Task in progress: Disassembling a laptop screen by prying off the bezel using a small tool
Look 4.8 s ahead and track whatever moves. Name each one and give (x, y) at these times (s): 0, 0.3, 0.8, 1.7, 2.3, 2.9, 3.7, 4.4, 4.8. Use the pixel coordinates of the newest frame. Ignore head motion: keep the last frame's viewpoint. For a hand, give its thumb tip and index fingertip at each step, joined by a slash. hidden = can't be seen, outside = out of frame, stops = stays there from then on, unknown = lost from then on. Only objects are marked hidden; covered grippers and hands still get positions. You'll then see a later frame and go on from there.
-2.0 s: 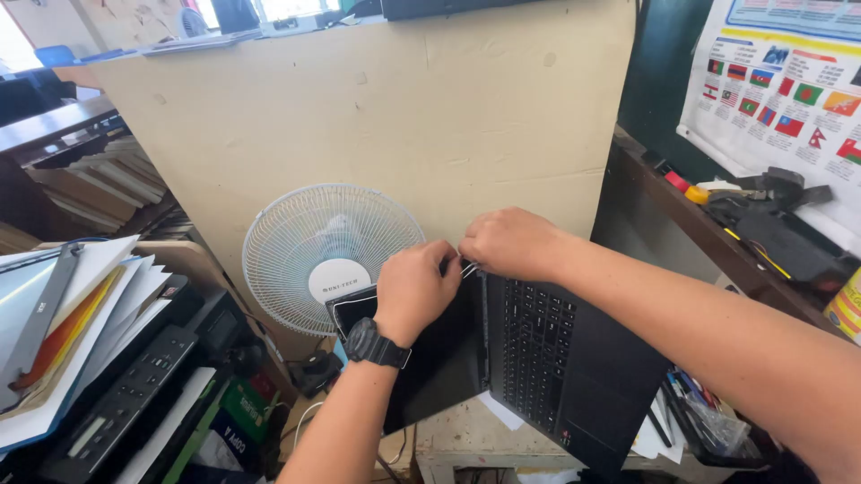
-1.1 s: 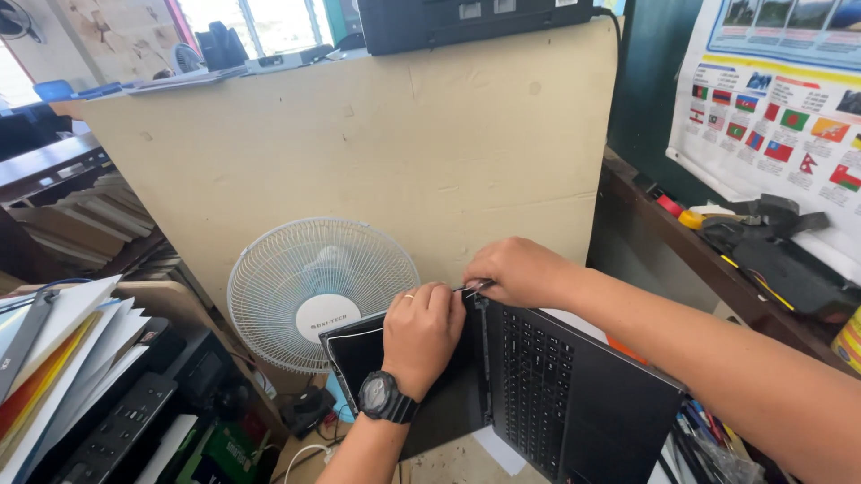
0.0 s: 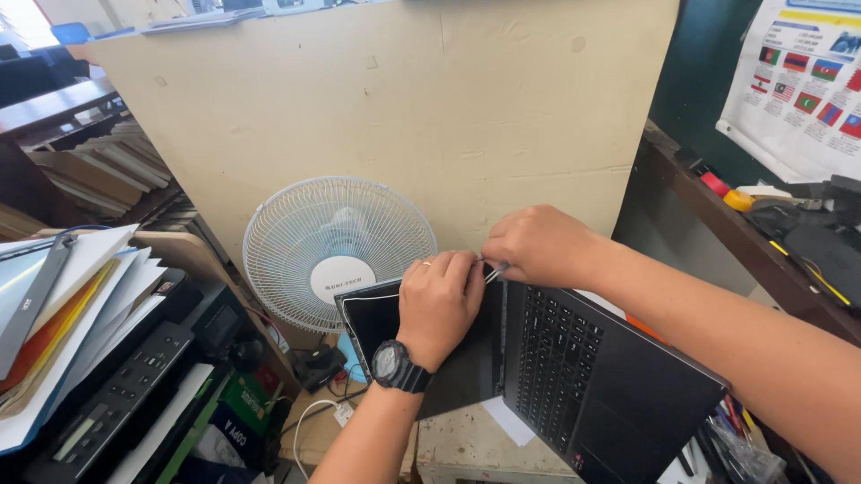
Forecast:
metal tweezers: (494, 274) (524, 237) (603, 375) (515, 336) (506, 302) (499, 298) (504, 297) (500, 303) (503, 306)
black laptop: (529, 352) (530, 350) (519, 357) (513, 366) stops
right hand: (492, 261)/(503, 258) (513, 254)/(506, 244) (609, 349)/(607, 341) (497, 319)/(502, 285) (491, 288)/(501, 291) (487, 284)/(494, 289) (491, 281)/(500, 288) (488, 287)/(493, 296) (491, 289)/(498, 298)

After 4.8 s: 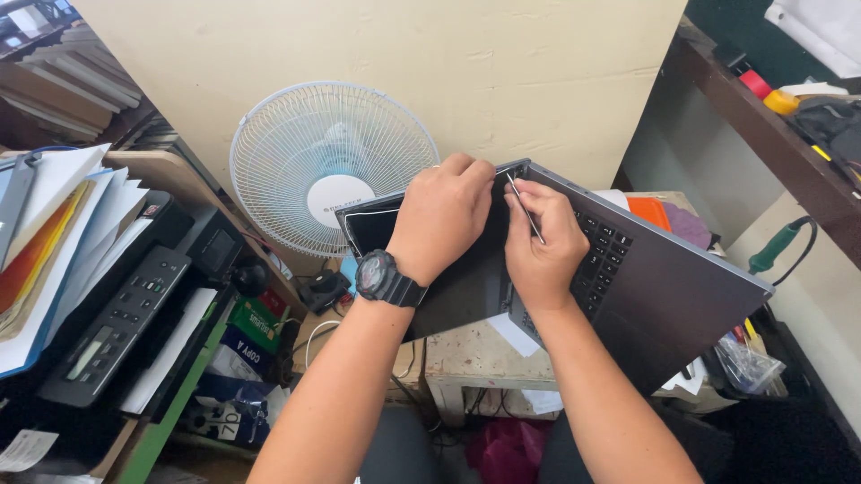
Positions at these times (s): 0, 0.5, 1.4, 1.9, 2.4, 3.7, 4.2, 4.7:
metal tweezers: (526, 210) (524, 207) (525, 204) (527, 205) (528, 204) (520, 205) (518, 204) (650, 131)
thin white cable: (371, 212) (369, 215) (370, 217) (370, 220) (369, 220) (369, 220) (363, 219) (354, 222)
left hand: (488, 183)/(486, 180) (481, 175)/(480, 176) (485, 168)/(475, 179) (483, 168)/(478, 178) (484, 169)/(478, 178) (479, 168)/(475, 181) (485, 160)/(476, 176) (487, 169)/(469, 178)
right hand: (513, 191)/(520, 201) (511, 190)/(517, 200) (511, 186)/(518, 194) (514, 188)/(521, 196) (512, 188)/(521, 195) (505, 188)/(512, 196) (507, 189)/(510, 196) (615, 126)/(577, 105)

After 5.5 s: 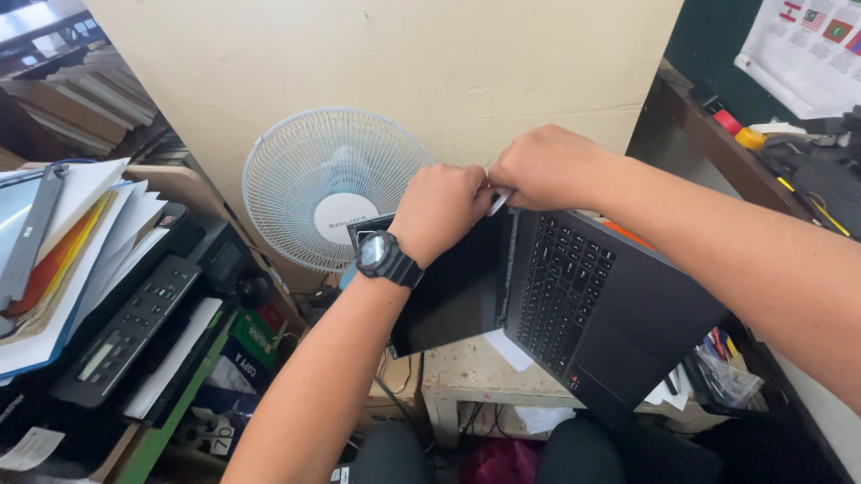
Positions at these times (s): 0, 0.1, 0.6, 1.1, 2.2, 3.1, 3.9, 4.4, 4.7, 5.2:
metal tweezers: (499, 202) (503, 199) (510, 199) (513, 198) (507, 187) (497, 196) (490, 203) (476, 204) (463, 205) (442, 212)
thin white cable: (366, 234) (362, 233) (467, 205) (467, 204) (476, 202) (476, 205) (463, 206) (442, 219) (407, 226) (389, 230)
black laptop: (533, 280) (530, 278) (520, 277) (517, 276) (522, 275) (524, 276) (523, 280) (512, 282) (502, 282) (491, 286)
left hand: (482, 193)/(475, 191) (476, 192)/(468, 194) (435, 218)/(434, 200) (456, 219)/(443, 214) (462, 206)/(455, 205) (464, 202)/(457, 210) (452, 206)/(435, 203) (420, 206)/(404, 195) (356, 200)/(370, 192) (340, 216)/(349, 199)
right hand: (510, 194)/(512, 189) (507, 193)/(513, 188) (499, 189)/(510, 189) (501, 188)/(508, 189) (493, 189)/(504, 186) (491, 190)/(513, 185) (484, 193)/(506, 185) (463, 191)/(489, 190) (446, 196)/(476, 193) (423, 201)/(456, 199)

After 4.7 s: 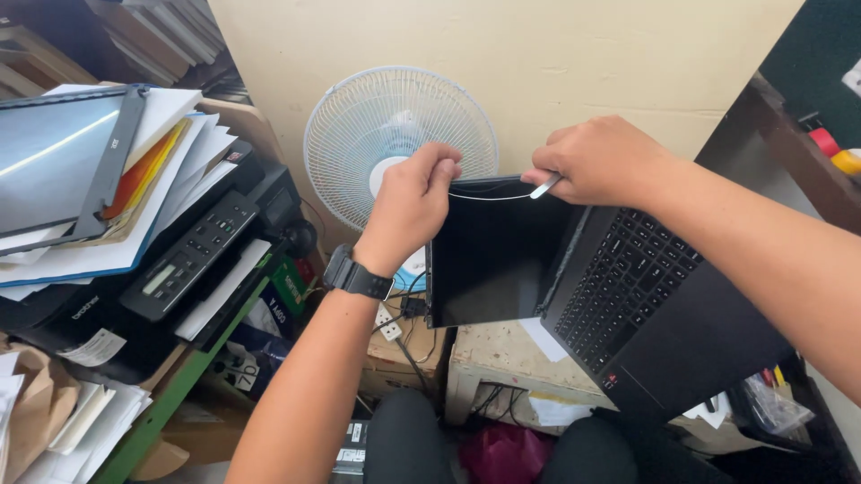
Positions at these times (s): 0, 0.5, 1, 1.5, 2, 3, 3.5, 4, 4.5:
metal tweezers: (545, 186) (523, 189) (496, 190) (491, 188) (481, 189) (477, 186) (478, 188) (480, 189) (470, 190)
thin white cable: (487, 198) (468, 198) (452, 195) (458, 193) (447, 189) (455, 190) stops
black laptop: (579, 269) (566, 271) (559, 267) stops
left hand: (447, 162)/(460, 156) (425, 176)/(437, 160) (418, 179)/(431, 170) (439, 174)/(448, 170) (429, 181)/(443, 172) (440, 176)/(430, 179) (437, 175)/(422, 183) (438, 171)/(422, 179) (438, 180)/(435, 184)
right hand: (530, 173)/(561, 174) (506, 175)/(539, 178) (473, 176)/(508, 178) (469, 176)/(503, 176) (457, 180)/(490, 177) (456, 181)/(492, 178) (461, 181)/(494, 176) (467, 180)/(496, 177) (464, 178)/(489, 175)

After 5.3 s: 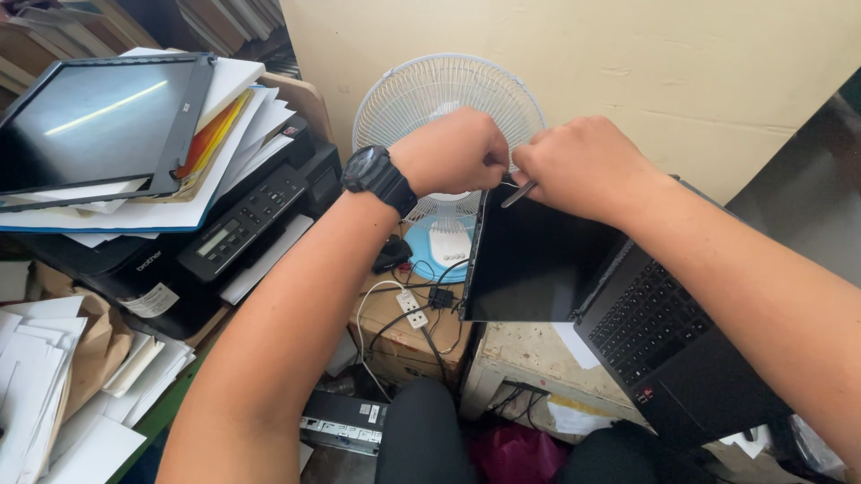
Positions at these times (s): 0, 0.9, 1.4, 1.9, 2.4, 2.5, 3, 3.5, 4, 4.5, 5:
metal tweezers: (518, 195) (518, 196) (526, 202) (576, 200) (592, 199) (596, 199) (636, 198) (673, 160) (634, 190) (631, 211) (628, 211)
thin white cable: (509, 184) (511, 185) (516, 188) (539, 189) (565, 193) (567, 193) (586, 198) (602, 197) (582, 199) stops
black laptop: (612, 277) (627, 283) (625, 283) (627, 277) (633, 279) (633, 279) (640, 280) (651, 279) (649, 283) (643, 276) (637, 277)
left hand: (497, 173)/(500, 173) (498, 176)/(486, 176) (500, 171)/(486, 173) (502, 171)/(493, 172) (541, 173)/(531, 173) stops
right hand: (526, 175)/(541, 169) (527, 184)/(537, 170) (543, 189)/(546, 173) (583, 184)/(596, 172) (599, 186)/(615, 172) (600, 182)/(619, 172) (645, 183)/(667, 177) (684, 157)/(692, 162) (652, 180)/(660, 183) (659, 182)/(667, 180) (651, 181)/(661, 184)

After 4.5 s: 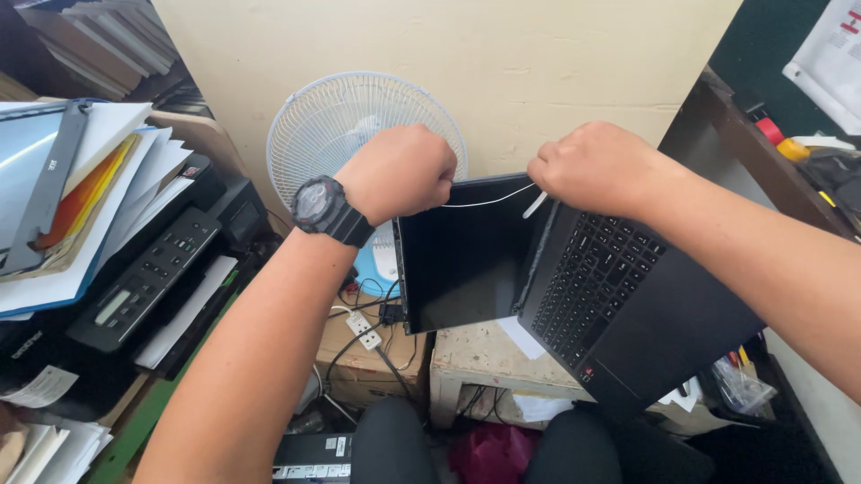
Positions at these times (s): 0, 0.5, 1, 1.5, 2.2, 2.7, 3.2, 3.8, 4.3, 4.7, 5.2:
metal tweezers: (535, 204) (532, 205) (541, 180) (568, 145) (574, 138) (598, 168) (600, 177) (596, 179) (584, 181) (582, 180) (574, 183)
thin white cable: (490, 202) (486, 203) (489, 199) (497, 198) (523, 185) (544, 177) (540, 180) stops
black laptop: (553, 266) (548, 269) (544, 268) (551, 265) (563, 262) (562, 262) (570, 265) (579, 270) (574, 267) stops
left hand: (442, 180)/(430, 185) (443, 180)/(435, 183) (443, 178)/(437, 180) (425, 178)/(425, 193) (487, 171)/(489, 177) (520, 168)/(515, 169) (526, 166)/(512, 171) stops
right hand: (555, 174)/(560, 171) (547, 174)/(556, 176) (547, 171)/(548, 166) (543, 163)/(543, 143) (561, 149)/(556, 147) (584, 166)/(575, 166) (579, 176)/(573, 169) (570, 178)/(578, 172) (561, 182)/(569, 176) stops

